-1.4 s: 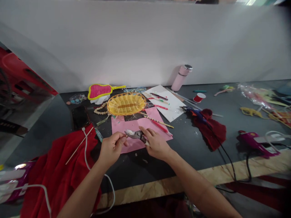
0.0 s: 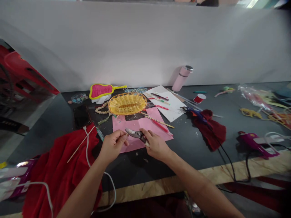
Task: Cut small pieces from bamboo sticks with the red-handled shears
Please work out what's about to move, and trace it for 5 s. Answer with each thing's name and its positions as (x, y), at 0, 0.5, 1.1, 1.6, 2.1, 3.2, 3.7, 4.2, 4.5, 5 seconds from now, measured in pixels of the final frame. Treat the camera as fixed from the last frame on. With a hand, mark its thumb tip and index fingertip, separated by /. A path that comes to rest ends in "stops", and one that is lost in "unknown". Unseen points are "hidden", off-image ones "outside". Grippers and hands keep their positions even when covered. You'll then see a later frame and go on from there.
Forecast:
red-handled shears: (141, 136) (137, 140) (148, 127) stops
small bamboo piece: (126, 133) (121, 135) (125, 130) (124, 130) (123, 129) (130, 136) stops
small bamboo piece: hidden hidden hidden hidden (144, 119) (132, 137) stops
left hand: (126, 136)/(127, 142) (124, 134)/(127, 137) (125, 132)/(125, 134) (124, 132)/(124, 134) (123, 131)/(124, 131) (131, 137)/(133, 139) stops
right hand: (147, 142)/(140, 130) (144, 145)/(138, 134) (147, 134)/(149, 124) (157, 117)/(154, 117) (146, 120)/(143, 119) (132, 136)/(133, 137) stops

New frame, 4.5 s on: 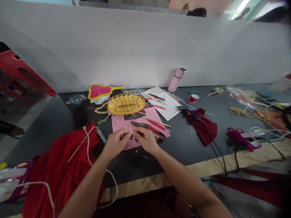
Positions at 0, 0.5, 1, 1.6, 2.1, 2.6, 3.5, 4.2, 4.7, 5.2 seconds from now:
red-handled shears: (146, 127) (146, 127) (146, 127) (146, 127) (143, 127) (145, 127) (138, 124) (135, 129) stops
small bamboo piece: (130, 133) (130, 132) (131, 133) (126, 131) (122, 127) (122, 126) (119, 124) (117, 123) (118, 125) (120, 128)
left hand: (131, 134)/(133, 136) (131, 135)/(133, 136) (131, 135)/(133, 136) (128, 133)/(129, 134) (122, 129)/(123, 131) (122, 129)/(123, 131) (119, 125)/(121, 128) (117, 125)/(120, 125) (120, 127)/(123, 128) (122, 129)/(126, 130)
right hand: (132, 133)/(132, 135) (132, 133)/(132, 135) (132, 133)/(132, 135) (134, 132)/(133, 132) (138, 131)/(136, 131) (150, 135)/(150, 130) (145, 137)/(137, 127) (146, 140)/(135, 131) (145, 140)/(135, 132) (140, 138)/(138, 125)

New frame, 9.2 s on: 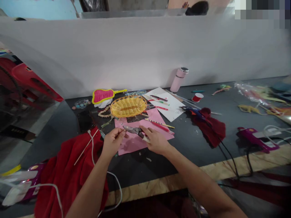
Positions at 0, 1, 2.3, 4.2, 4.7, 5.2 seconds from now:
red-handled shears: (139, 131) (138, 132) (140, 132) (158, 124) (156, 127) (154, 132)
right hand: (146, 139)/(139, 126) (145, 140)/(139, 127) (146, 139)/(140, 125) (157, 132)/(157, 123) (156, 136)/(155, 125) (151, 141)/(150, 128)

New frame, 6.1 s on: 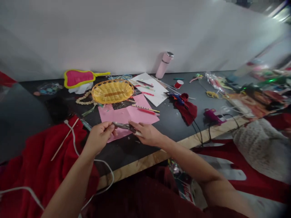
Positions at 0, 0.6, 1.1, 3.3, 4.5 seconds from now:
red-handled shears: (130, 127) (131, 128) (133, 126) (142, 120) (123, 114)
small bamboo piece: (113, 125) (113, 125) (115, 126) hidden (101, 112)
right hand: (135, 135)/(129, 122) (138, 136)/(130, 122) (140, 134)/(131, 121) (149, 123)/(149, 120) (133, 123)/(126, 117)

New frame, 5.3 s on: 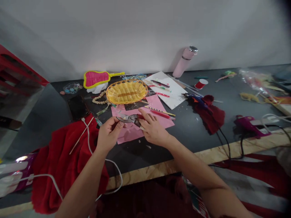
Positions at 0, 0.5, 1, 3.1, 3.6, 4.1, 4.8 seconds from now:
red-handled shears: (135, 119) (137, 121) (137, 123) hidden (141, 123) stops
small bamboo piece: (119, 121) (121, 122) (122, 124) hidden (124, 122) (124, 122) (126, 125)
dark pen: (160, 84) (160, 84) (160, 84) (190, 79) (207, 72) hidden hidden
right hand: (144, 128)/(137, 122) (143, 129)/(138, 114) (145, 130)/(136, 116) (182, 83)/(183, 88) (201, 85)/(203, 86) (182, 101)/(180, 97) (150, 130)/(138, 116)

